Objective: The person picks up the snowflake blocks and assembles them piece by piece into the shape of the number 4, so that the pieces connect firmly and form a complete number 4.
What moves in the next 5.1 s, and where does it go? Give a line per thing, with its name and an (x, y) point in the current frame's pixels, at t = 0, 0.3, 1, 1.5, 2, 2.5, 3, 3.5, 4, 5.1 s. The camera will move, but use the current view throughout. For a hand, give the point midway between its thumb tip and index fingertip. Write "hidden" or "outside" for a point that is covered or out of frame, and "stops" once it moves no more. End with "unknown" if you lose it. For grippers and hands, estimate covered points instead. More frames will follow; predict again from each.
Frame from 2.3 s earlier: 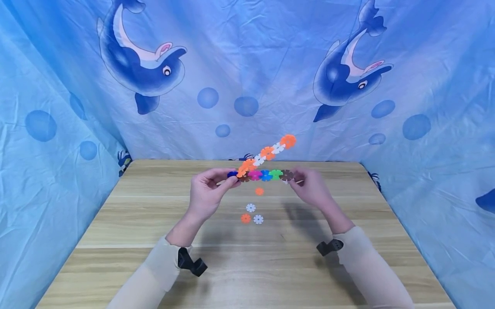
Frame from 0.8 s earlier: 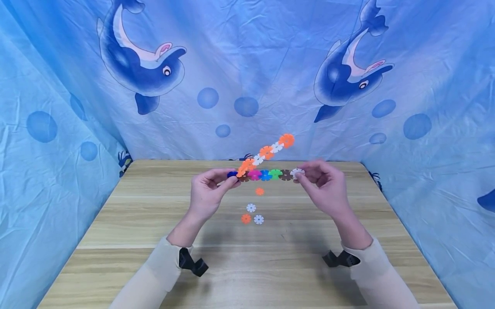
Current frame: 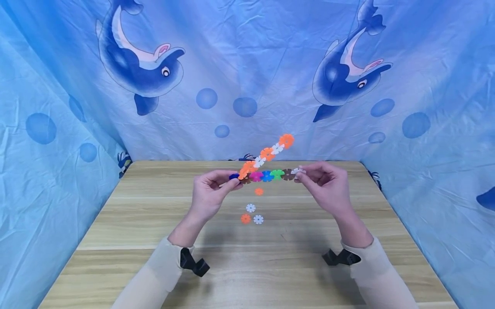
multicolored snowflake block assembly: (256, 176) (260, 180) (258, 190) (256, 189) (244, 182) (240, 184) (239, 186) (238, 187) (239, 188) (243, 191)
white snowflake block: (298, 172) (300, 166) (285, 166) (279, 160) (248, 144) (236, 147) (238, 150) (237, 155) (240, 152) (246, 154)
white snowflake block: (258, 219) (258, 219) (258, 219) (258, 219) (258, 219) (258, 219) (257, 221) (259, 221) (263, 214) (258, 176)
left hand: (234, 178) (241, 188) (254, 189) (252, 188) (237, 181) (233, 180) (231, 181) (231, 176) (232, 176) (238, 178)
right hand: (296, 173) (297, 165) (282, 165) (278, 158) (263, 186) (255, 216) (254, 225) (254, 224) (259, 216) (261, 179)

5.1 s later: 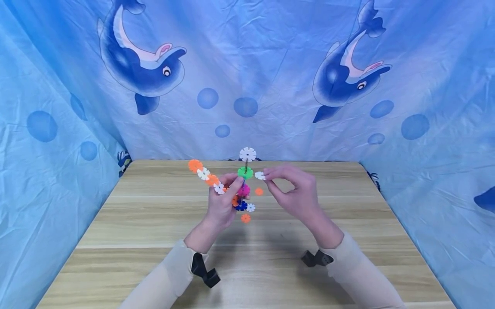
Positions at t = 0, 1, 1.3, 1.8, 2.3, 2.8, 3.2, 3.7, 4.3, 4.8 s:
multicolored snowflake block assembly: (244, 191) (245, 195) (246, 197) (243, 193) (237, 190) (239, 194) (239, 193) (237, 192) (232, 192) (237, 193)
white snowflake block: (247, 154) (253, 160) (256, 162) (249, 158) (241, 155) (244, 159) (244, 157) (242, 155) (236, 154) (240, 155)
white snowflake block: (261, 176) (259, 181) (260, 184) (256, 179) (249, 177) (251, 180) (252, 180) (248, 178) (242, 176) (247, 177)
orange snowflake block: (245, 219) (245, 219) (245, 219) (245, 219) (245, 219) (245, 219) (245, 219) (245, 223) (253, 198) (265, 176)
left hand: (239, 178) (242, 180) (244, 183) (240, 180) (233, 177) (235, 180) (234, 180) (231, 178) (227, 178) (232, 178)
right hand: (262, 179) (259, 185) (259, 187) (257, 184) (252, 187) (245, 203) (238, 218) (239, 227) (246, 200) (260, 175)

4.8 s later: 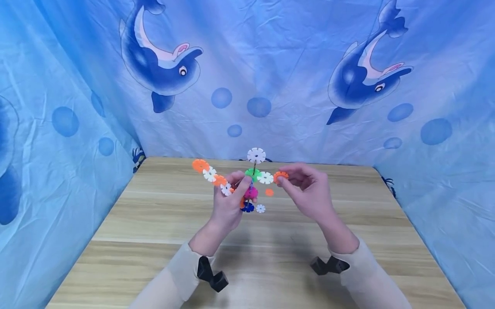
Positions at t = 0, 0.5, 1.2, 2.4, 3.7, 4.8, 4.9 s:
multicolored snowflake block assembly: (251, 193) (253, 194) (254, 195) (255, 195) (250, 176) (242, 180) (242, 180)
white snowflake block: (256, 155) (257, 157) (260, 161) (274, 168) (293, 168) (286, 178) (286, 178)
white snowflake block: (265, 178) (267, 180) (267, 182) (272, 187) (273, 182) (264, 186) (265, 187)
orange snowflake block: (281, 178) (282, 180) (283, 182) (282, 186) (275, 187) (264, 192) (265, 192)
left hand: (247, 178) (248, 181) (250, 182) (255, 186) (266, 180) (259, 179) (258, 179)
right hand: (274, 176) (279, 180) (279, 183) (276, 190) (273, 191) (265, 189) (264, 191)

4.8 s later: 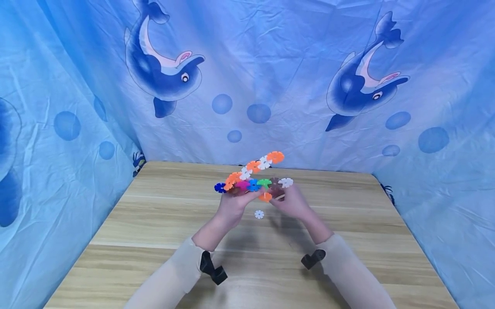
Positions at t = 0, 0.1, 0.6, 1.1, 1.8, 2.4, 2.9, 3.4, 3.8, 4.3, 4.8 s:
white snowflake block: (285, 183) (286, 183) (288, 187) (289, 187) (291, 189) (290, 190) (290, 191) (290, 192) (289, 192) (290, 193) (291, 196)
white snowflake block: (259, 215) (259, 215) (259, 215) (259, 214) (260, 214) (267, 211) (285, 188) (287, 179) (284, 175) (278, 179) (275, 182)
left hand: (259, 184) (259, 184) (262, 188) (260, 193) (262, 194) (262, 192) (259, 191) (260, 190) (260, 190) (262, 191) (263, 187)
right hand: (265, 194) (264, 195) (255, 210) (252, 216) (254, 216) (261, 211) (282, 193) (282, 179) (282, 174) (276, 177) (272, 180)

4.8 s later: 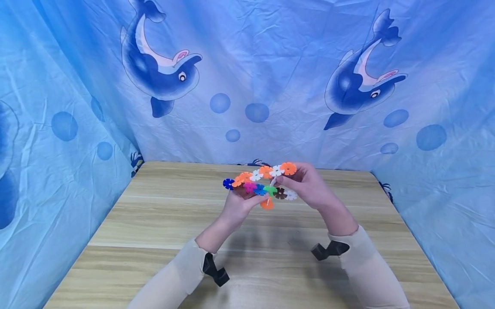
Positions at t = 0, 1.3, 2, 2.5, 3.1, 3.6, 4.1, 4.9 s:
white snowflake block: (290, 195) (292, 207) (295, 207) (288, 196) (283, 192) (288, 187) (290, 189) (292, 191)
left hand: (262, 187) (262, 196) (267, 189) (255, 193) (252, 190) (258, 192) stops
right hand: (270, 179) (272, 188) (273, 188) (271, 174) (262, 190) (261, 199) (264, 203) (267, 201)

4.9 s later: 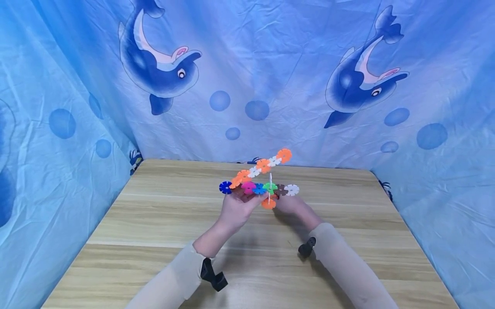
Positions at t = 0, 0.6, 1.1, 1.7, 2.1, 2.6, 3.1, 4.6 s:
multicolored snowflake block assembly: (248, 187) (249, 185) (247, 186) (249, 188) (250, 189) (251, 189) (250, 189) (256, 199)
white snowflake block: (292, 190) (292, 188) (289, 189) (291, 192) (291, 193) (291, 193) (290, 192) (292, 202)
white snowflake block: (269, 197) (270, 196) (267, 196) (269, 199) (269, 199) (270, 200) (269, 200) (271, 210)
orange snowflake block: (268, 204) (269, 203) (266, 203) (267, 205) (267, 205) (268, 204) (267, 205) (270, 220)
white snowflake block: (271, 179) (271, 178) (269, 179) (271, 182) (272, 184) (273, 185) (273, 184) (273, 193)
orange snowflake block: hidden (278, 172) (281, 170) (276, 174) (273, 174) (272, 175) (272, 176) (273, 184)
left hand: (260, 192) (261, 193) (260, 193) (261, 195) (261, 193) (262, 190) (262, 191) (238, 198)
right hand: (266, 199) (274, 174) (279, 172) (276, 170) (274, 171) (273, 175) (272, 176) (277, 205)

